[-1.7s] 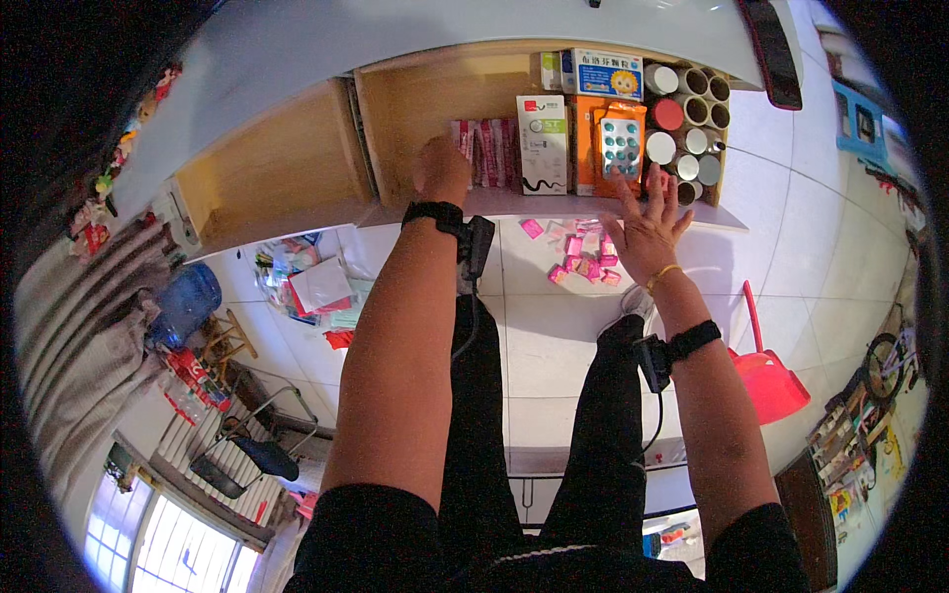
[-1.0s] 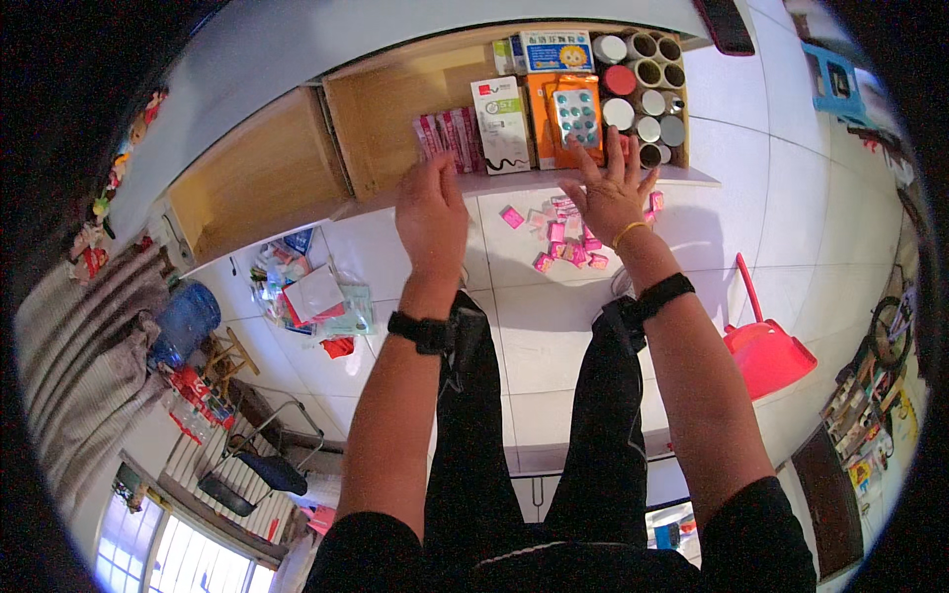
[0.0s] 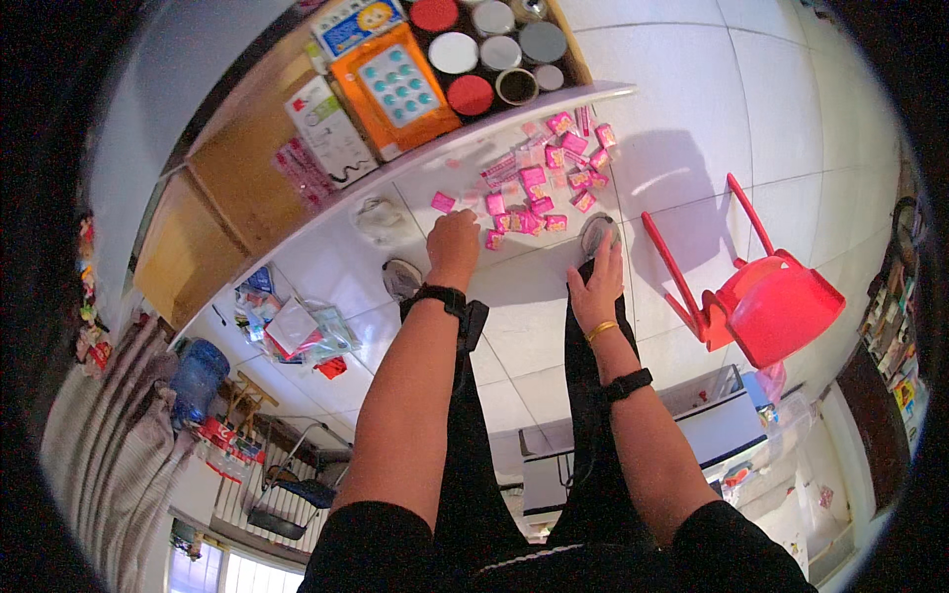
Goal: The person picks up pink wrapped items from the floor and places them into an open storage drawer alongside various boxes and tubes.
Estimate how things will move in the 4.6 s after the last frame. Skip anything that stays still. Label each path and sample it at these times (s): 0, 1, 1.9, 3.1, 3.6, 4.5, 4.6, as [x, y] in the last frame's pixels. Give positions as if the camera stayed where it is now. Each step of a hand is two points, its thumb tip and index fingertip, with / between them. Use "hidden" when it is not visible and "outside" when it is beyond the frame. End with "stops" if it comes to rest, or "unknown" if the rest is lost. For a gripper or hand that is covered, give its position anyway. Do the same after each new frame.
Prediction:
pink and white stick sachet: hidden [520, 163] [522, 181] [261, 197] [298, 168] hidden hidden
left hand: [474, 239]/[467, 232] [510, 183]/[510, 181] [503, 199]/[504, 196] [256, 237]/[256, 237] [285, 199]/[282, 197] [492, 211]/[494, 198] [502, 209]/[501, 200]
right hand: [567, 284]/[603, 241] [588, 229]/[612, 195] [561, 234]/[573, 202] [484, 239]/[484, 231] [493, 233]/[492, 223] [548, 214]/[555, 197] [557, 210]/[564, 194]

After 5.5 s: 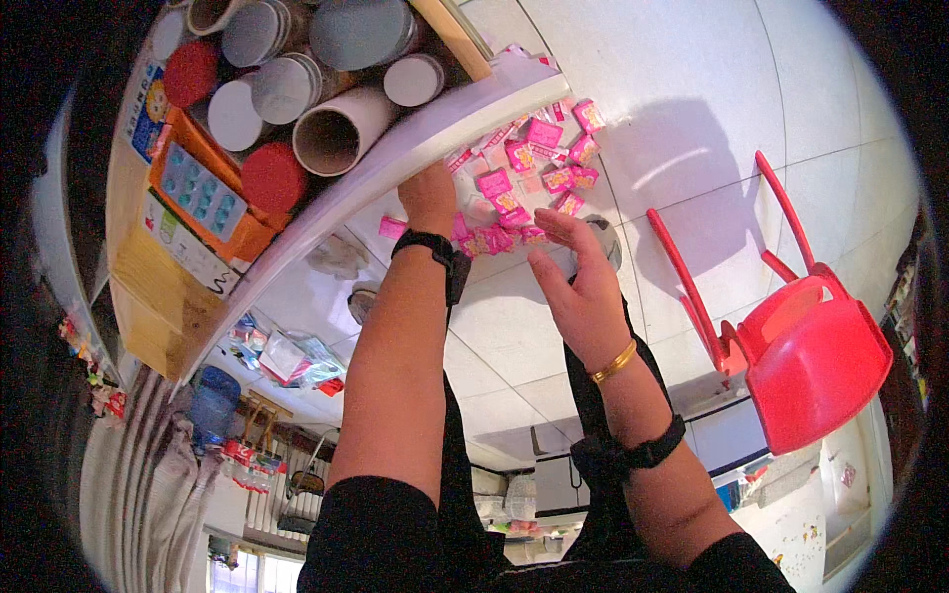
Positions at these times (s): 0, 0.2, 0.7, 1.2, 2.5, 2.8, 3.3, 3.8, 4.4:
pink and white stick sachet: [461, 159] [460, 164] [456, 180] [382, 322] [170, 300] [142, 347] hidden hidden hidden
left hand: [435, 177]/[429, 173] [449, 174]/[447, 171] [434, 195]/[419, 190] [337, 399]/[320, 376] [168, 333]/[162, 314] [143, 369]/[134, 350] [335, 391]/[327, 368] [483, 198]/[478, 187] [511, 155]/[501, 147]
right hand: [523, 267]/[536, 227] [533, 259]/[546, 224] [488, 282]/[503, 246] [411, 327]/[422, 288] [359, 353]/[370, 320] [377, 353]/[388, 318] [440, 343]/[454, 302] [571, 305]/[582, 259] [635, 257]/[639, 217]

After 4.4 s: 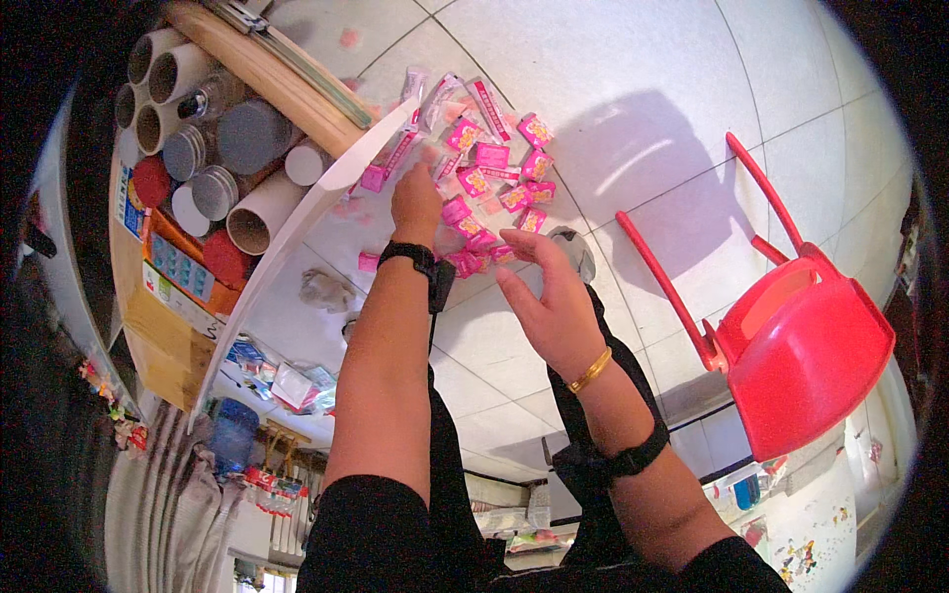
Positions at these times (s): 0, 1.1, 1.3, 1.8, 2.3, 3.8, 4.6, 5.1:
pink and white stick sachet: [446, 166] [434, 234] [403, 302] [189, 377] [177, 321] hidden hidden hidden
left hand: [432, 191]/[423, 185] [376, 310]/[369, 310] [316, 403]/[311, 397] [169, 473]/[168, 465] [160, 389]/[163, 388] [318, 352]/[317, 343] [504, 203]/[501, 204] [527, 184]/[527, 177]
right hand: [493, 290]/[502, 247] [420, 347]/[429, 307] [382, 366]/[386, 329] [332, 388]/[331, 359] [314, 391]/[315, 363] [373, 371]/[387, 334] [553, 278]/[564, 235] [607, 260]/[613, 226]

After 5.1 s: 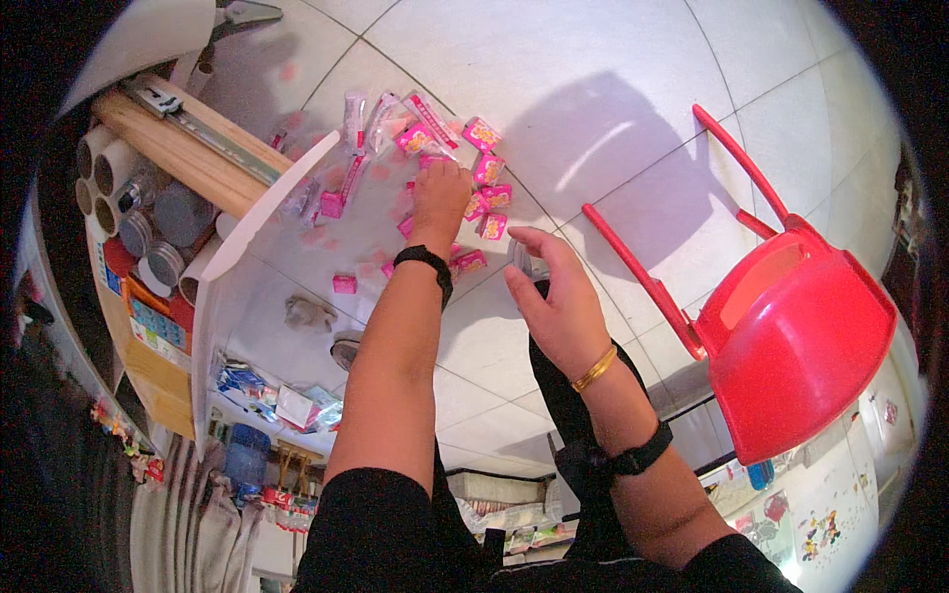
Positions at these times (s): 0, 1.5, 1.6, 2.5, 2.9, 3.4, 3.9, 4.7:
left hand: [455, 198]/[454, 191] [125, 470]/[127, 466] [123, 463]/[126, 459] [133, 442]/[132, 431] [215, 536]/[202, 515] [279, 363]/[281, 354] [326, 277]/[326, 277] [324, 193]/[322, 194]
right hand: [503, 285]/[511, 244] [291, 426]/[285, 401] [287, 426]/[282, 402] [276, 423]/[274, 399] [284, 421]/[284, 395] [321, 404]/[323, 367] [356, 363]/[364, 319] [390, 318]/[399, 280]

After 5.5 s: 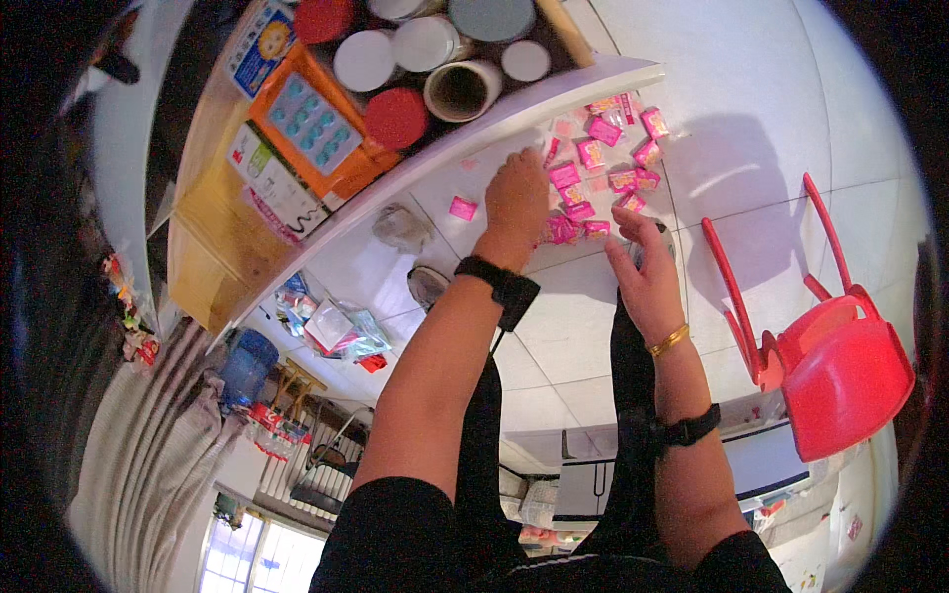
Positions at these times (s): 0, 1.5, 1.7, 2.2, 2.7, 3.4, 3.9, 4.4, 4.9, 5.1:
pink and white stick sachet: [550, 153] [223, 247] [232, 246] hidden hidden hidden hidden hidden hidden hidden
pink and white stick sachet: [626, 108] [626, 108] [626, 108] [626, 108] [626, 108] [626, 108] [626, 108] [644, 95] [663, 127] [647, 166]
left hand: [532, 183]/[519, 177] [219, 259]/[212, 251] [231, 255]/[220, 253] [216, 283]/[210, 278] [454, 290]/[443, 273] [676, 137]/[671, 129] [690, 110]/[674, 99] [694, 107]/[676, 95] [710, 134]/[692, 130] [691, 176]/[672, 170]
right hand: [598, 254]/[610, 224] [449, 295]/[463, 267] [443, 295]/[457, 268] [462, 292]/[478, 265] [533, 282]/[550, 251] [744, 235]/[747, 206] [790, 221]/[792, 198] [788, 217]/[791, 195] [748, 225]/[753, 200] [715, 233]/[721, 208]

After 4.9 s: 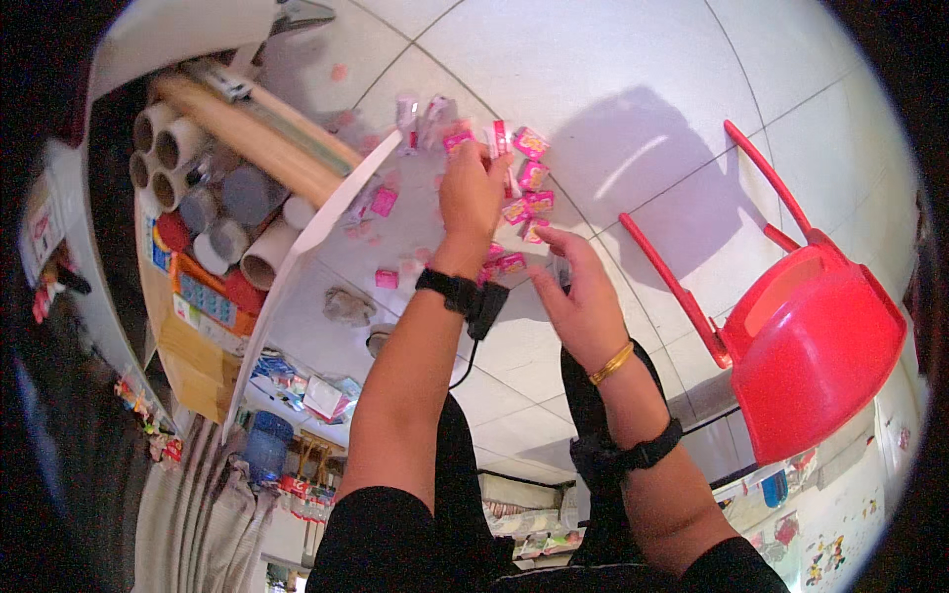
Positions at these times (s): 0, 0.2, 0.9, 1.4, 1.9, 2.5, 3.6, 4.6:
pink and white stick sachet: [501, 156] [475, 218] [276, 440] [185, 392] [209, 362] [206, 358] [169, 421] hidden
left hand: [502, 169]/[484, 173] [452, 252]/[437, 251] [241, 485]/[227, 479] [175, 426]/[174, 423] [196, 388]/[196, 387] [207, 395]/[209, 385] [254, 450]/[249, 440] [340, 229]/[338, 221]
right hand: [524, 283]/[535, 245] [477, 311]/[488, 275] [340, 394]/[340, 370] [317, 399]/[318, 379] [307, 394]/[311, 374] [307, 393]/[310, 372] [335, 394]/[341, 364] [393, 335]/[394, 301]

